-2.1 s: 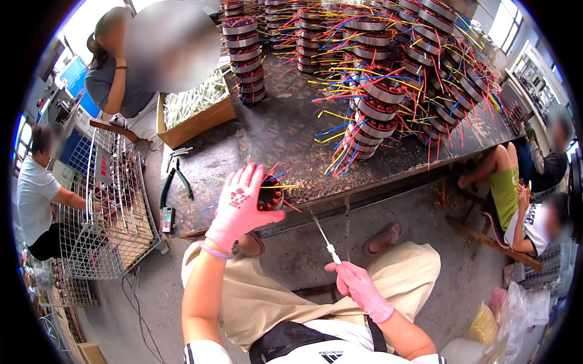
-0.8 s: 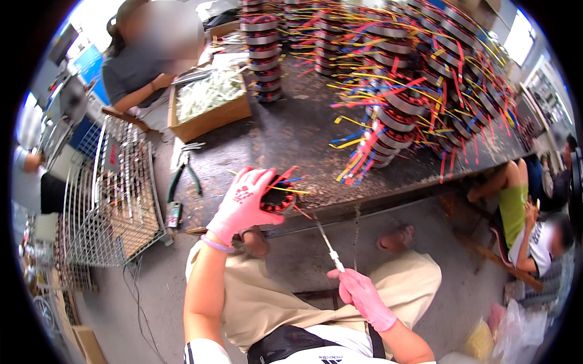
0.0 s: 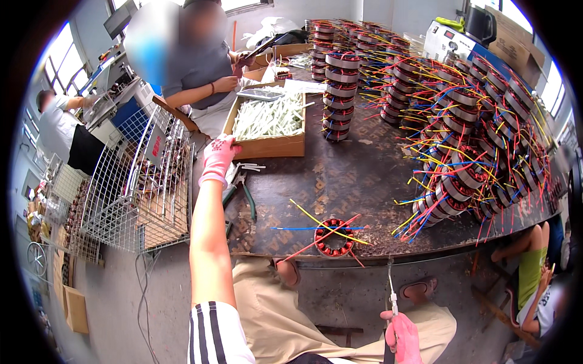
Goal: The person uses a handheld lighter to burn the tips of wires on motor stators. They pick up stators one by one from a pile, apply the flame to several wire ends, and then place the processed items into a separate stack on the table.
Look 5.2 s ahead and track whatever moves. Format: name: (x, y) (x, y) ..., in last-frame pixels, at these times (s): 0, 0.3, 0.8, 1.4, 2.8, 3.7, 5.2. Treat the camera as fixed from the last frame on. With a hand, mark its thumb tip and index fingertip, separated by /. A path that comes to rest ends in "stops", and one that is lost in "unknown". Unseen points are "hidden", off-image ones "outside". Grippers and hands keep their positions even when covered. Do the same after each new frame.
white torch lighter with thin metal nozzle: (394, 301) (396, 304) (393, 306) (380, 306) (369, 305) stops
left hand: (239, 149)/(232, 141) (235, 150)/(229, 144) (230, 153)/(226, 139) (325, 263)/(328, 212) (327, 256)/(334, 213) stops
right hand: (399, 315)/(383, 314) (400, 319)/(385, 316) (398, 321)/(383, 320) (384, 320)/(371, 321) (372, 321)/(359, 320) stops

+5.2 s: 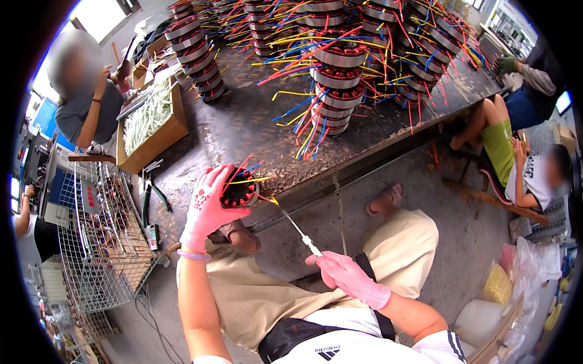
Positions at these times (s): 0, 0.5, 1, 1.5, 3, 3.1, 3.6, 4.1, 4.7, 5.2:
white torch lighter with thin metal nozzle: (310, 244) (307, 243) (307, 242) (308, 242) (307, 243) (307, 243) (307, 243) (310, 243) (329, 241) (339, 235)
right hand: (320, 259)/(309, 264) (318, 260)/(307, 264) (317, 259)/(307, 264) (318, 259)/(307, 264) (318, 259)/(307, 265) (318, 259)/(307, 265) (318, 259)/(306, 265) (320, 259)/(309, 264) (341, 253)/(328, 257) (352, 248)/(339, 251)

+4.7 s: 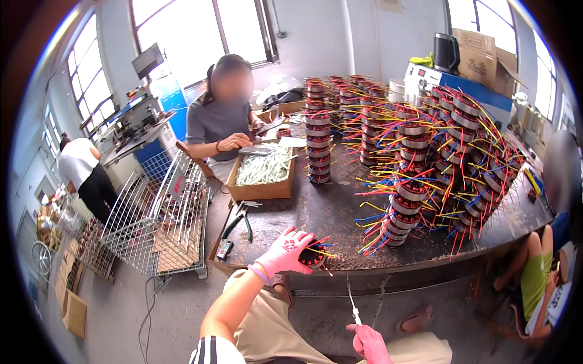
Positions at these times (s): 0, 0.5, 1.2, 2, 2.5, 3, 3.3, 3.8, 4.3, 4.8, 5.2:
white torch lighter with thin metal nozzle: (356, 315) (365, 312) (356, 305) (349, 304) stops
right hand: (360, 326)/(349, 326) (370, 324)/(359, 325) (361, 318)/(349, 322) (351, 319)/(341, 317) stops

